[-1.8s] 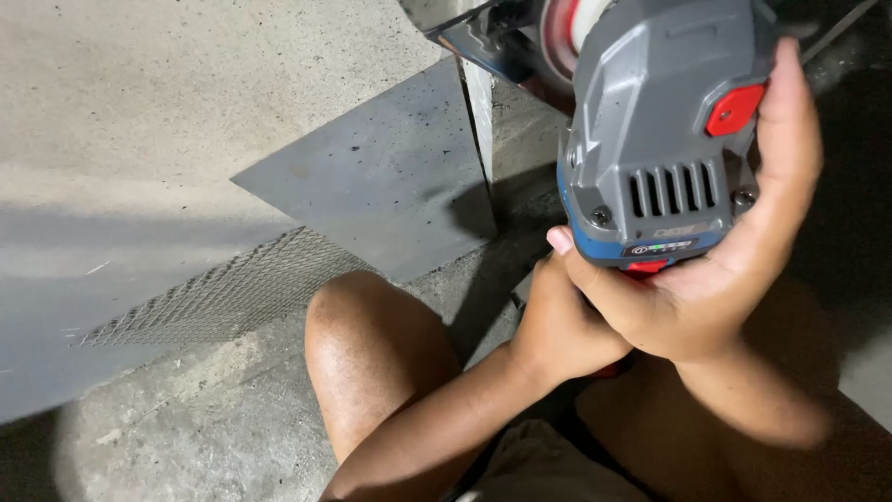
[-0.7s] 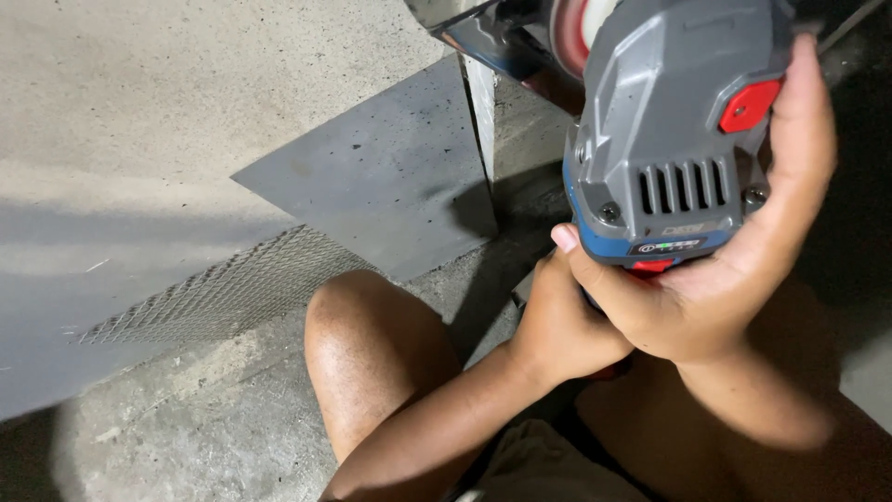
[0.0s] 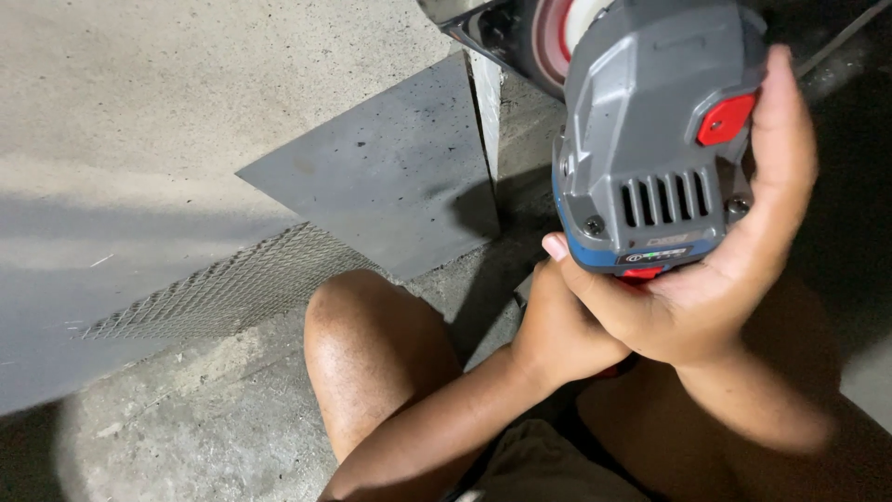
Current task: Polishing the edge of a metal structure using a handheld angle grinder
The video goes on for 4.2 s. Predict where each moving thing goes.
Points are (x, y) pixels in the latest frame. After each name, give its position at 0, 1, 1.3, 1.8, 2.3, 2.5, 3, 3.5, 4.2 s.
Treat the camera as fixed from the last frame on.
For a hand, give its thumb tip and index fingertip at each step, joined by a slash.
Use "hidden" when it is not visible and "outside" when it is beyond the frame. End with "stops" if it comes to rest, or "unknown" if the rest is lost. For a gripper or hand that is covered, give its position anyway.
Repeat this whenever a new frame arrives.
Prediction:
gray and blue angle grinder: (656, 153) (683, 139) (661, 148) (643, 156) (667, 146) (652, 152) (665, 150) (667, 149) (671, 146)
right hand: (557, 237)/(789, 74) (573, 214)/(832, 64) (556, 218)/(811, 71) (544, 223)/(781, 84) (559, 214)/(816, 70) (548, 222)/(794, 76) (561, 214)/(815, 67) stops

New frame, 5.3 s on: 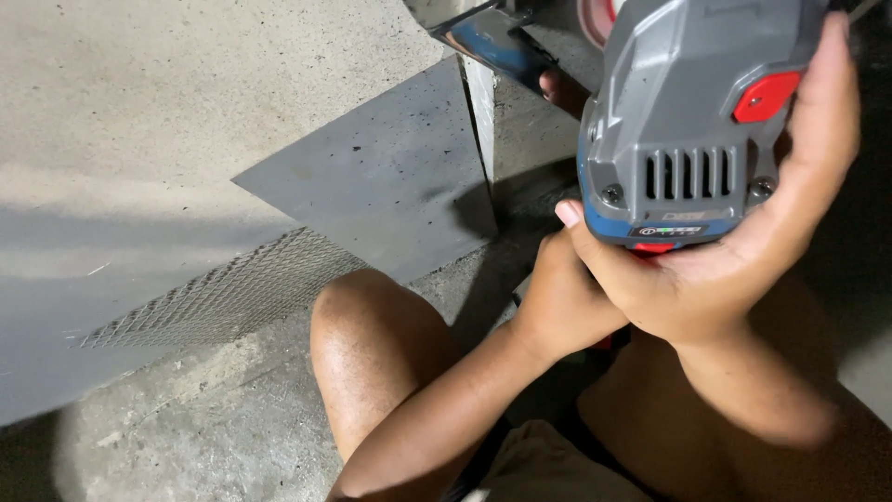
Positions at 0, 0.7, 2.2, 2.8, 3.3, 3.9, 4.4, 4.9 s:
gray and blue angle grinder: (686, 130) (653, 145) (647, 146) (674, 133) (629, 153) (658, 140) (621, 158) (676, 135)
left hand: (643, 272)/(645, 240) (637, 273)/(639, 241) (635, 273)/(638, 245) (604, 252)/(608, 235) (627, 272)/(634, 259) (633, 279)/(637, 253) (626, 278)/(631, 252) (640, 284)/(641, 238)
right hand: (568, 204)/(836, 50) (549, 211)/(793, 58) (540, 216)/(794, 59) (555, 210)/(815, 50) (526, 229)/(766, 67) (545, 213)/(799, 52) (518, 234)/(748, 76) (551, 210)/(816, 53)

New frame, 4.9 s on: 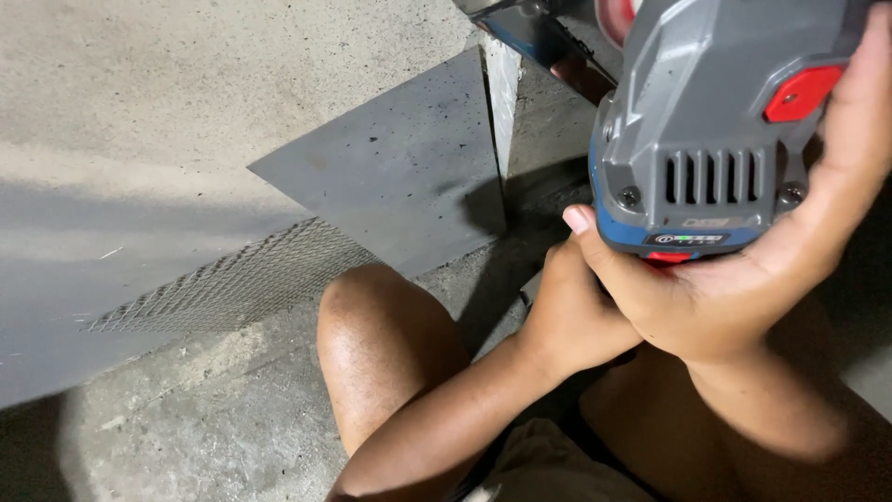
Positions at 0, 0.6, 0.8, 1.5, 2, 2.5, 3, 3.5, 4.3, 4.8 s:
gray and blue angle grinder: (708, 132) (681, 142) (691, 138) (671, 148) (652, 155) (680, 143) (651, 155) (670, 143) (669, 142) (662, 149)
left hand: (660, 284)/(662, 237) (648, 284)/(654, 246) (655, 284)/(662, 245) (652, 282)/(660, 254) (650, 286)/(655, 254) (658, 287)/(662, 245) (652, 290)/(658, 254) (652, 286)/(659, 247) (540, 243)/(543, 223) (541, 259)/(543, 239)
right hand: (577, 206)/(873, 48) (561, 215)/(838, 60) (568, 209)/(855, 54) (560, 219)/(830, 64) (550, 225)/(806, 77) (569, 215)/(846, 63) (551, 222)/(803, 70) (569, 212)/(837, 55) (576, 212)/(843, 61) (572, 217)/(836, 56)

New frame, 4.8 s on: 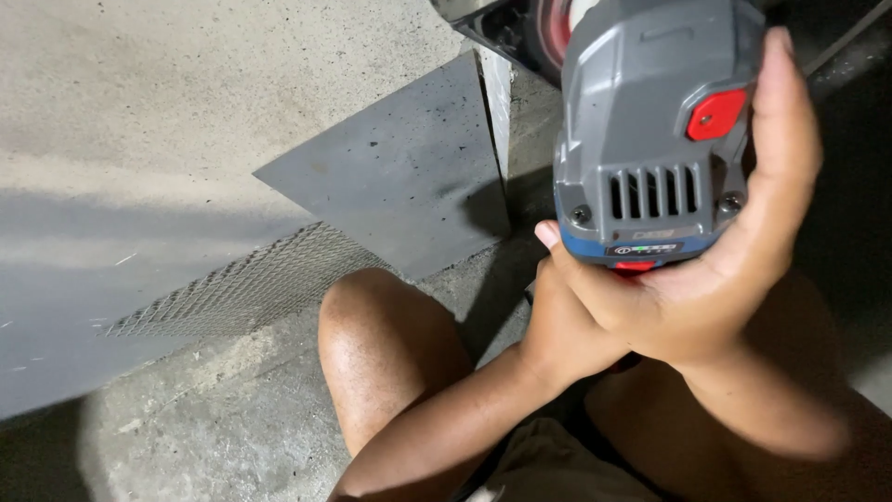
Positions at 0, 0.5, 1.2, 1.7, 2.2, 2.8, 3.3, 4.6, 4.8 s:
gray and blue angle grinder: (648, 149) (626, 158) (647, 151) (662, 145) (634, 157) (657, 146) (673, 133) (661, 142) (651, 146)
left hand: (538, 261)/(539, 240) (538, 264)/(539, 244) (539, 268)/(541, 249) (540, 269)/(541, 250) (540, 270)/(541, 250) (638, 277)/(637, 241) (645, 281)/(643, 243) stops
right hand: (551, 219)/(788, 57) (543, 231)/(754, 75) (553, 220)/(788, 61) (563, 216)/(804, 61) (545, 231)/(765, 68) (563, 214)/(802, 62) (565, 205)/(816, 51) (553, 209)/(801, 49) (547, 212)/(790, 58)

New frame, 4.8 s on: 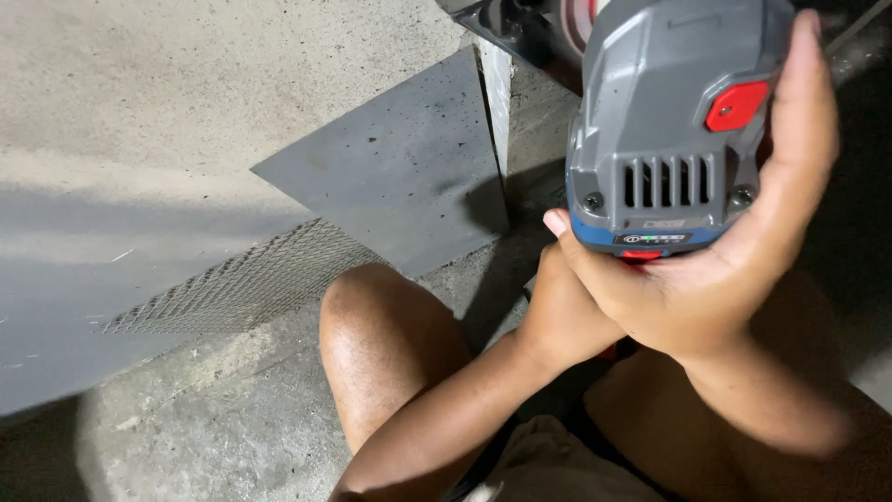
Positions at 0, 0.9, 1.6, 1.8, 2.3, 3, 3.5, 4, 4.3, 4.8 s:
gray and blue angle grinder: (665, 138) (740, 130) (686, 129) (674, 130) (652, 145) (676, 131) (664, 141) (674, 133) (652, 144) (702, 115)
left hand: (649, 279)/(654, 234) (677, 299)/(641, 203) (664, 291)/(629, 227) (659, 289)/(622, 229) (660, 290)/(627, 244) (665, 290)/(632, 224) (667, 281)/(628, 228) (671, 282)/(636, 224) (665, 281)/(624, 228) (676, 278)/(641, 209)
right hand: (559, 205)/(818, 43) (748, 231)/(777, 110) (692, 224)/(772, 93) (681, 222)/(751, 88) (666, 240)/(719, 102) (683, 222)/(742, 96) (678, 230)/(717, 100) (685, 226)/(745, 90) (671, 238)/(714, 95) (709, 199)/(760, 69)

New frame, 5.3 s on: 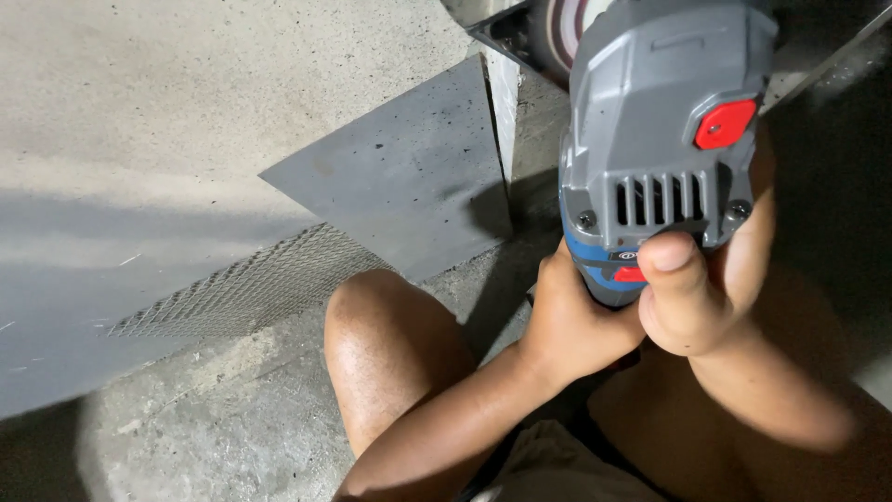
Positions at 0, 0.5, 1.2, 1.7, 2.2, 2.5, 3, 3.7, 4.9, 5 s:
gray and blue angle grinder: (654, 156) (711, 119) (651, 148) (709, 119) (672, 138) (680, 132) (721, 111) (682, 136) (666, 144) (681, 138)
left hand: (664, 291)/(628, 240) (679, 284)/(642, 204) (653, 285)/(617, 233) (680, 282)/(649, 210) (669, 283)/(633, 229) (667, 284)/(630, 224) (679, 282)/(636, 197) (669, 284)/(634, 223) (666, 283)/(629, 236) (672, 283)/(635, 227)
right hand: (665, 250)/(719, 105) (708, 199)/(765, 90) (659, 245)/(720, 103) (712, 199)/(772, 86) (683, 233)/(743, 93) (684, 225)/(734, 99) (722, 189)/(764, 89) (692, 230)/(743, 86) (678, 236)/(723, 88) (690, 229)/(740, 87)

